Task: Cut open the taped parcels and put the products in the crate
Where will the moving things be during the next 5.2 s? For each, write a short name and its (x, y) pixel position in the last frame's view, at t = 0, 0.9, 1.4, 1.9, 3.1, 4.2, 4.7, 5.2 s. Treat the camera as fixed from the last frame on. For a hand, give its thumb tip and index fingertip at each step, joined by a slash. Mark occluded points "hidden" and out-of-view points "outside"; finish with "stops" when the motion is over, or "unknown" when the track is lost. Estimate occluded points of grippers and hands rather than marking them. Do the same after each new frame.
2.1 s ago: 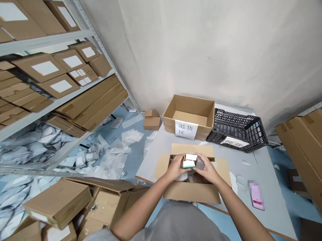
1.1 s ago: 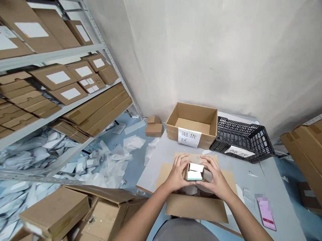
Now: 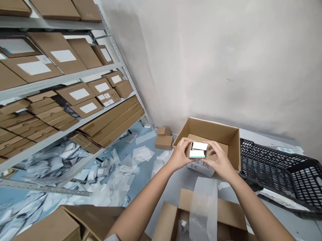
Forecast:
small white and green product box: (198, 151) (189, 146) (189, 147) (187, 145) stops
white wrapping paper: (203, 211) (203, 211) (203, 211) (203, 211) (204, 220) (205, 231) (205, 237) outside
left hand: (201, 160)/(196, 143) (186, 152)/(187, 142) (185, 152)/(187, 143) (188, 146)/(185, 141) outside/(197, 212) outside/(201, 225) (210, 240)/(214, 239) outside/(211, 220)
right hand: (201, 157)/(202, 144) (191, 152)/(191, 145) (191, 153)/(191, 145) (191, 154)/(192, 149) outside outside/(204, 238) unknown

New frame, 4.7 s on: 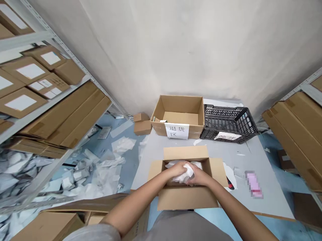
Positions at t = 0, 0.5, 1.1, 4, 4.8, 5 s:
open cardboard box with flaps: (187, 177) (187, 177) (187, 177) (188, 180) (197, 163) (199, 161)
white wrapping paper: (185, 172) (187, 172) (184, 169) (181, 175) (188, 158) (190, 158)
left hand: (188, 171)/(190, 170) (191, 179)/(185, 157) (179, 166)/(174, 156) (169, 173)/(169, 169) (173, 166)/(170, 154) (177, 176)/(172, 152)

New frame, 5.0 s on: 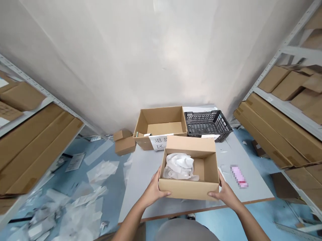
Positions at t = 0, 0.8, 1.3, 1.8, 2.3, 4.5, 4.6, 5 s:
open cardboard box with flaps: (190, 168) (240, 156) (245, 155) (260, 156) (285, 136) hidden hidden hidden
white wrapping paper: (180, 167) (226, 155) (232, 154) (245, 155) (276, 132) hidden hidden hidden
left hand: (169, 189)/(161, 166) (215, 167)/(205, 147) (221, 164)/(211, 148) (233, 162)/(227, 146) (256, 136)/(253, 129) outside outside outside
right hand: (209, 190)/(214, 167) (254, 179)/(267, 168) (260, 177)/(271, 168) (272, 182)/(283, 177) (289, 160)/(302, 160) unknown

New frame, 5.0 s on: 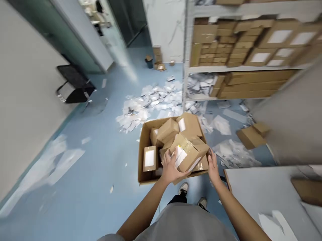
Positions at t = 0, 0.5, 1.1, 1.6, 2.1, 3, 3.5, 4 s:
small taped parcel with white labels: (187, 154) (273, 213) outside outside outside outside outside outside
left hand: (187, 173)/(176, 148) (253, 223)/(282, 208) outside outside outside/(276, 209) outside/(294, 227) (280, 220)/(273, 218) (287, 238)/(276, 222)
right hand: (209, 157)/(208, 149) outside/(307, 240) outside outside outside outside outside outside

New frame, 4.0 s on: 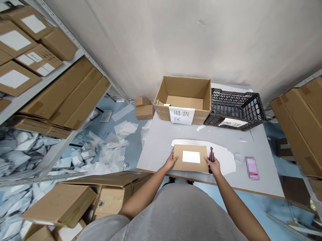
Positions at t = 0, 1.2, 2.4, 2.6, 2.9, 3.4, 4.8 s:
small taped parcel with white labels: (191, 158) (190, 154) (189, 152) (189, 152) (191, 151) (190, 145) (193, 144)
red and black utility knife: (211, 159) (211, 162) (211, 160) (211, 160) (211, 161) hidden (207, 144)
left hand: (179, 156)/(177, 150) (177, 153)/(175, 147) (176, 147)/(176, 147) (177, 152)/(176, 147) (179, 156)/(176, 147) (185, 149)/(182, 140) (189, 144)/(185, 136)

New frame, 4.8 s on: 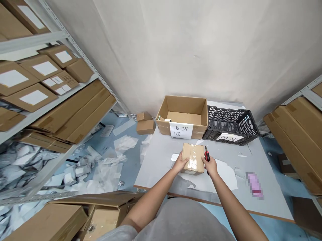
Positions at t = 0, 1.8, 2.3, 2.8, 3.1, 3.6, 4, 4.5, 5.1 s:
small taped parcel with white labels: (193, 159) (193, 160) (193, 161) (194, 161) (196, 165) (194, 167) (193, 163) stops
red and black utility knife: (207, 158) (209, 167) (209, 162) (214, 170) (214, 170) (212, 158) (204, 157) (185, 160) (185, 161)
left hand: (189, 158)/(185, 150) (185, 161)/(182, 157) unknown
right hand: (201, 157)/(202, 156) (203, 165)/(204, 162) (202, 164)/(203, 156) (208, 167)/(207, 165) (208, 171)/(211, 170) (208, 162)/(208, 158) (202, 158)/(200, 156) (184, 162)/(184, 161) (185, 161)/(185, 161)

